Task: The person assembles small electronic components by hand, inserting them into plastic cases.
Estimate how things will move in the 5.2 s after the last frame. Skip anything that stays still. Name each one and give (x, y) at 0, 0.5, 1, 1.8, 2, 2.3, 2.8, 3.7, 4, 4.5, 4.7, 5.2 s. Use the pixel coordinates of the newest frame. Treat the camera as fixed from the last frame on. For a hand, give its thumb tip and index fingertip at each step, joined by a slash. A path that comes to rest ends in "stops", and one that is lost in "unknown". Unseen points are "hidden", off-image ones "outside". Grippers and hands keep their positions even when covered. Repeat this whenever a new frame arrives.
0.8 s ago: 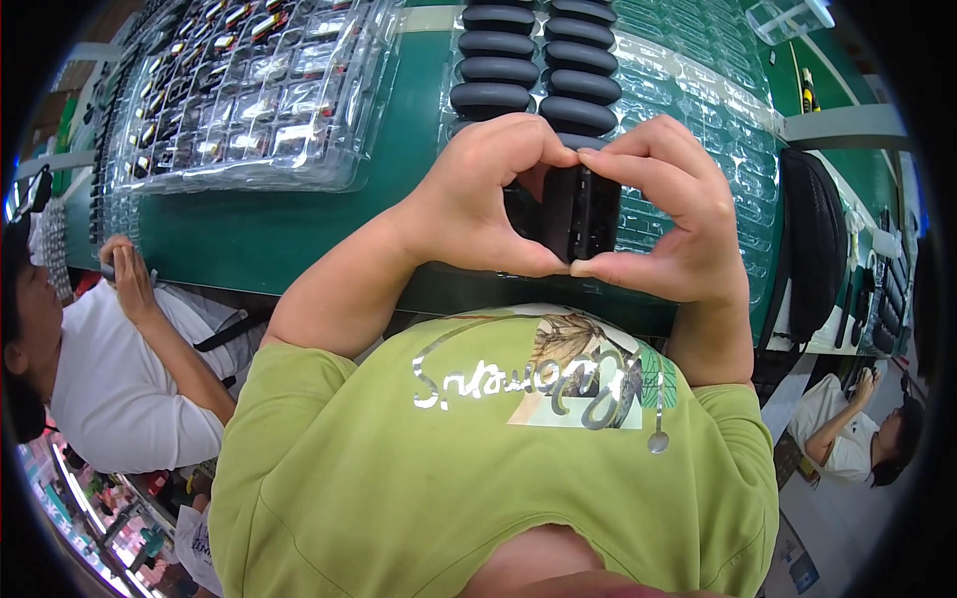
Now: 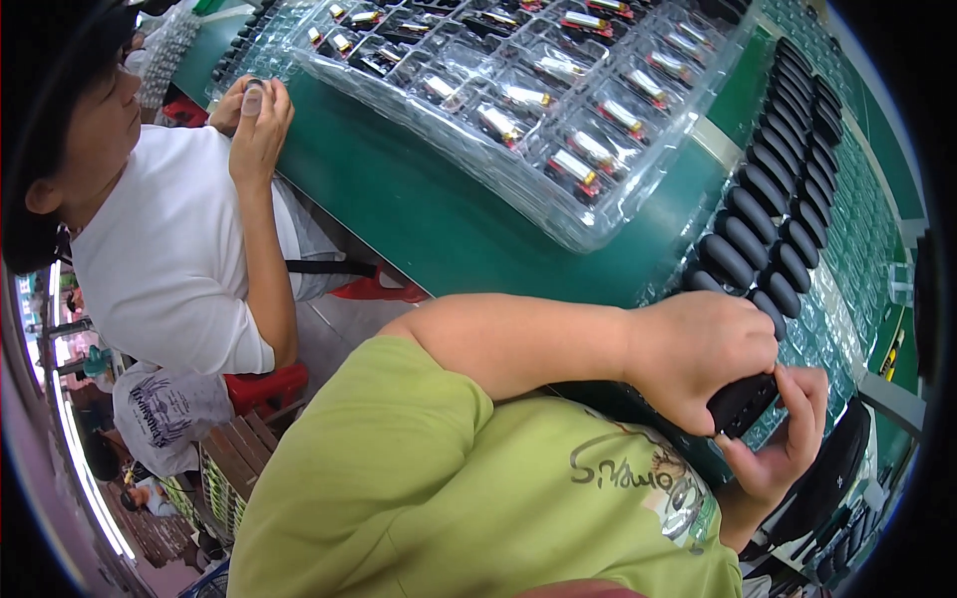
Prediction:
black plastic earbud charging case: (743, 404) (748, 404) (748, 398) (745, 398) (745, 395) (745, 392) (747, 387) (742, 381) (727, 382) (724, 388) stops
left hand: (712, 414)/(754, 370) (713, 417)/(766, 373) (718, 412)/(762, 369) (711, 405)/(766, 368) (714, 405)/(772, 366) (711, 403)/(770, 363) (710, 404)/(770, 358) (708, 400)/(766, 356) (693, 402)/(749, 353) (687, 406)/(737, 346) (688, 404)/(737, 344) (684, 403)/(736, 352)
right hand: (717, 434)/(778, 365) (720, 436)/(788, 370) (726, 425)/(790, 364) (724, 426)/(787, 363) (726, 423)/(787, 363) (726, 420)/(786, 362) (723, 420)/(787, 358) (722, 416)/(780, 356) (710, 420)/(769, 365) (710, 423)/(765, 370) (707, 424)/(761, 368) (703, 429)/(757, 375)

